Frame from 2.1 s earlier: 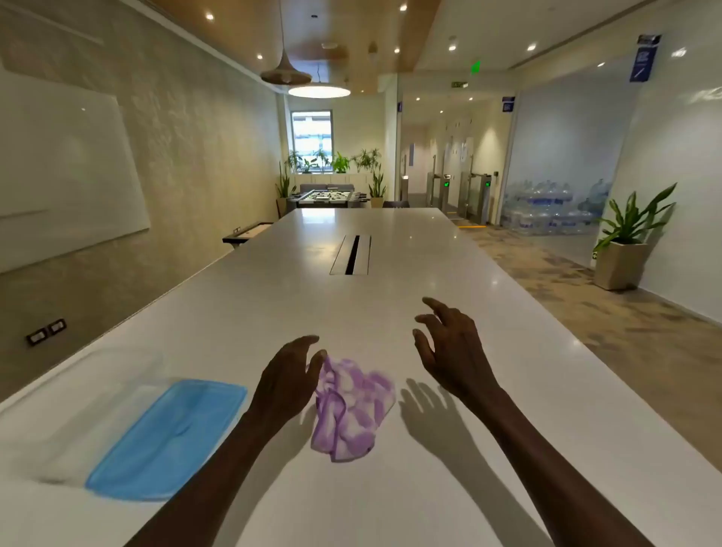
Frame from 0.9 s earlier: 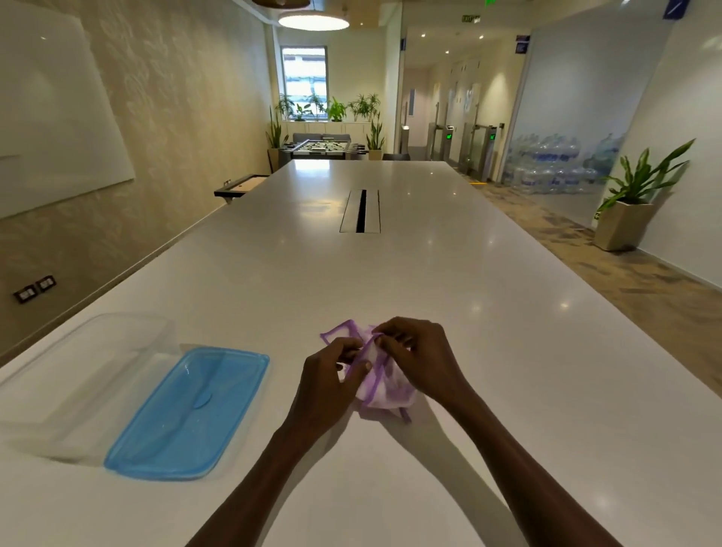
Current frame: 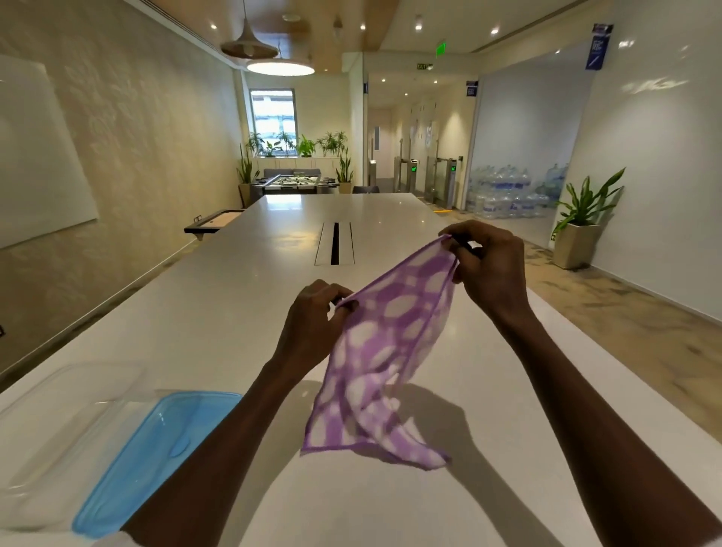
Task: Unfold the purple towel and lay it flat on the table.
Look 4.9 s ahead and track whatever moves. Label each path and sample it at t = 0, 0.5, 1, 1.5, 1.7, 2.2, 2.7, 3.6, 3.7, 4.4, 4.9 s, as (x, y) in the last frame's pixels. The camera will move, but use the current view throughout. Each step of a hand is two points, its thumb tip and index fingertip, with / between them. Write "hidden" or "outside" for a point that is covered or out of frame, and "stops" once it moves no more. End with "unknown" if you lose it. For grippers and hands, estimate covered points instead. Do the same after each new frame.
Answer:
purple patterned towel: (380, 355) (396, 338) (400, 349) (353, 390) (351, 389) (355, 385) (357, 384) (364, 393) stops
left hand: (351, 301)/(352, 300) (345, 306)/(344, 311) (351, 340)/(355, 356) (305, 368)/(303, 375) (302, 373)/(297, 373) (305, 385)/(296, 385) (314, 412)/(276, 408) (295, 469)/(306, 458) (303, 479)/(305, 472) (299, 479)/(304, 468) (293, 468)/(305, 449)
right hand: (451, 241)/(440, 234) (476, 217)/(469, 210) (438, 218)/(437, 210) (359, 296)/(357, 277) (379, 325)/(376, 326) (414, 366)/(415, 365) (401, 428)/(414, 409) (463, 461)/(452, 459) (460, 461)/(455, 465) (439, 481)/(428, 477) (456, 462)/(441, 460)

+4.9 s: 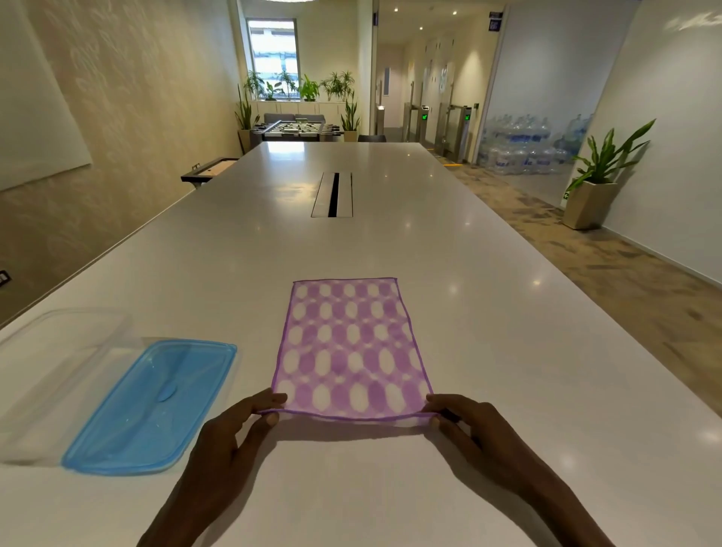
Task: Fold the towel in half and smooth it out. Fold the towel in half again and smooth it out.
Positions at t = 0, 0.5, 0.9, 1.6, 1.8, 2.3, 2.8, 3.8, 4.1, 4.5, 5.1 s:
purple patterned towel: (349, 351) (357, 380) (356, 379) (357, 368) (356, 368) (354, 362) (355, 361) (352, 355) stops
left hand: (272, 418)/(286, 400) (263, 372)/(282, 375) (272, 321)/(287, 324) (294, 314)/(297, 322) (293, 314)/(294, 318) (290, 307)/(291, 311) (300, 305)/(288, 301) (341, 325)/(332, 318) (345, 358)/(330, 352) (348, 352)/(334, 356) (395, 357)/(380, 330)
right hand: (439, 416)/(424, 414) (444, 375)/(438, 391) (431, 323)/(424, 333) (410, 313)/(407, 320) (408, 315)/(407, 319) (411, 307)/(412, 314) (403, 301)/(414, 298) (347, 338)/(361, 316) (355, 368)/(371, 359) (397, 359)/(420, 345) (420, 377)/(437, 380)

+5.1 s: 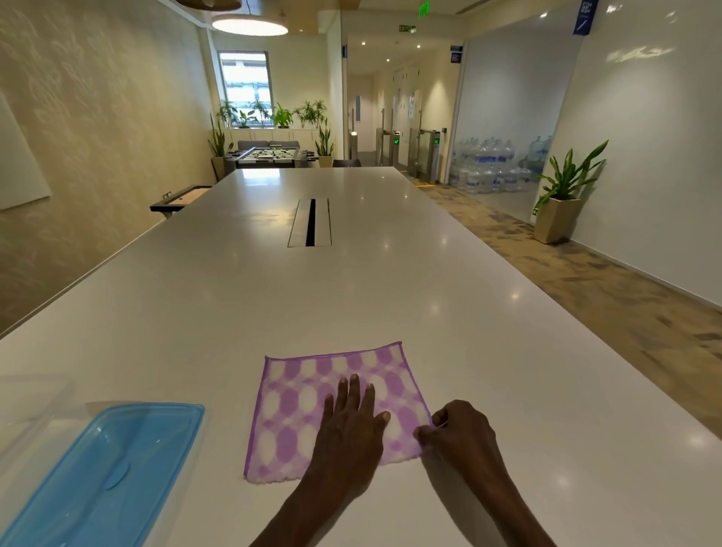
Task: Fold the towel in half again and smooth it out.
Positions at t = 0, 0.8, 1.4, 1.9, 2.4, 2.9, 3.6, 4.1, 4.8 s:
purple patterned towel: (336, 409) (328, 412) (305, 392) (303, 411) (298, 422) (298, 422) (298, 422) (298, 422) (304, 425)
left hand: (387, 412)/(368, 376) (360, 333)/(354, 354) (298, 334)/(297, 339) (281, 355)/(280, 356) (283, 348)/(279, 340) (322, 378)/(318, 359) (334, 386)/(345, 361) (341, 388)/(335, 353) (341, 418)/(335, 389)
right hand: (416, 430)/(435, 433) (347, 423)/(338, 421) (270, 462)/(265, 439) (246, 529)/(238, 498) (297, 427)/(289, 423) (322, 450)/(322, 399) (314, 459)/(326, 400) (331, 441)/(341, 402) (360, 473)/(334, 460)

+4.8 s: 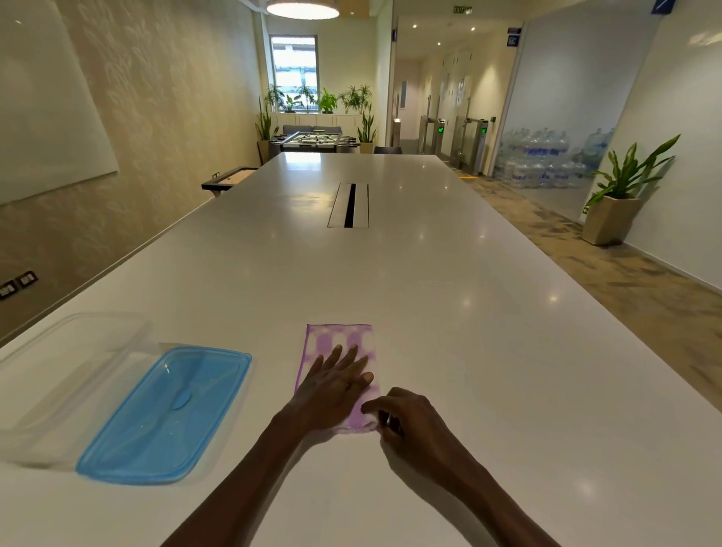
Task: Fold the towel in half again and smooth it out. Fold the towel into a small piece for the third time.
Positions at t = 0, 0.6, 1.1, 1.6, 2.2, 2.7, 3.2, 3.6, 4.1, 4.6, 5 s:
purple patterned towel: (338, 376) (348, 386) (356, 395) (364, 390) (367, 400) (362, 389) stops
left hand: (370, 375)/(366, 352) (377, 415)/(380, 387) (366, 462)/(364, 389) (349, 412)/(367, 423) (340, 372)/(353, 383) (332, 352)/(330, 385) (330, 353)/(322, 361) (332, 354)/(319, 351) (356, 366)/(351, 348) (348, 370)/(342, 352) (352, 367)/(344, 344)
right hand: (384, 424)/(361, 410) (399, 407)/(383, 396) (413, 389)/(406, 395) (403, 434)/(391, 388) (387, 379)/(388, 380) (381, 353)/(386, 367) (381, 353)/(393, 370) (383, 353)/(392, 361) (365, 366)/(365, 347) (371, 377)/(370, 349) (363, 372)/(371, 347)

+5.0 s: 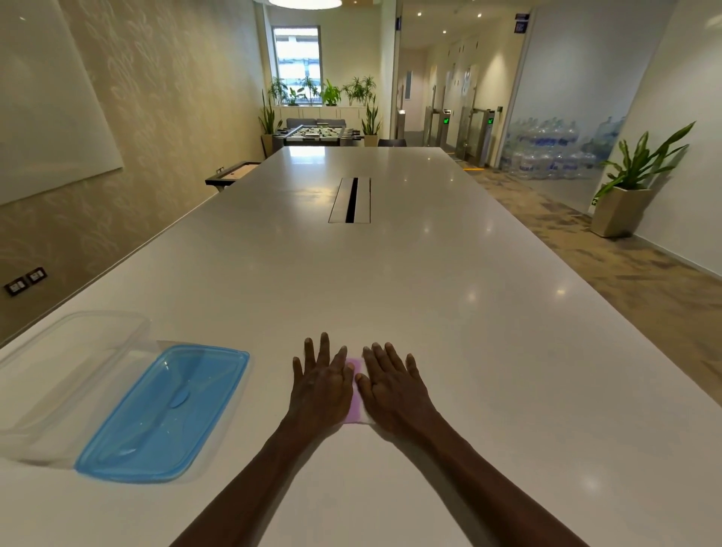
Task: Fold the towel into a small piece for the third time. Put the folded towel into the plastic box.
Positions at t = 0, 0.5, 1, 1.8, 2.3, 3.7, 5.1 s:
purple patterned towel: (355, 391) (362, 391) (364, 388) (375, 389) (365, 376) (3, 370) outside
left hand: (349, 366)/(342, 342) (322, 354)/(287, 346) (343, 375)/(298, 367) (361, 376)/(358, 381) (344, 367)/(344, 361) (32, 336)/(21, 333) (184, 354)/(178, 348)
right hand: (361, 370)/(369, 344) (371, 346)/(380, 332) (381, 375)/(396, 375) (397, 391)/(402, 397) (383, 372)/(383, 381) (76, 350)/(103, 322) (224, 369)/(230, 367)

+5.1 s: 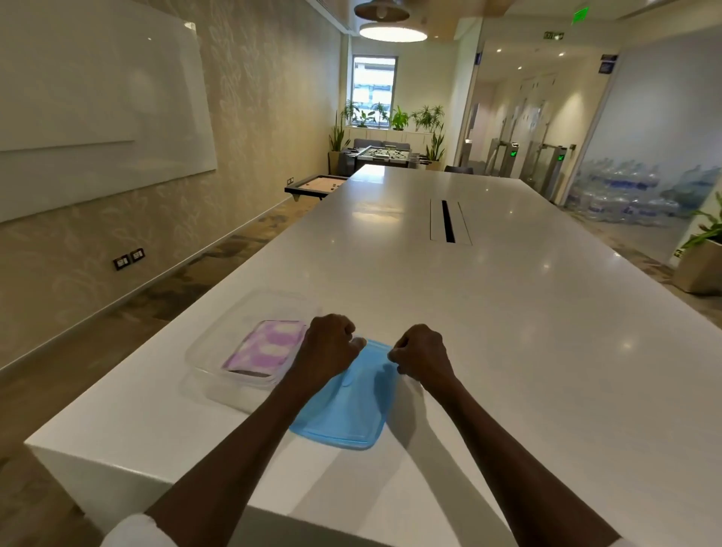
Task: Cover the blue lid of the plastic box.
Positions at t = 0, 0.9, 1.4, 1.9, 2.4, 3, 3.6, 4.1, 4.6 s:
blue plastic lid: (350, 392) (373, 367) (399, 303) (371, 292) (333, 295) (269, 321) (258, 326) stops
left hand: (364, 339)/(353, 333) (358, 341)/(359, 335) (341, 286)/(355, 300) (329, 280)/(335, 280) (295, 291)/(295, 297) (244, 304)/(218, 320) (230, 306)/(224, 315) (214, 313)/(218, 323) (208, 316)/(217, 320)
right hand: (395, 359)/(397, 358) (414, 366)/(416, 369) (441, 308)/(445, 300) (419, 308)/(420, 296) (370, 300)/(378, 293) (295, 329)/(316, 317) (284, 332)/(307, 315) (282, 336)/(304, 317) (274, 343)/(293, 322)

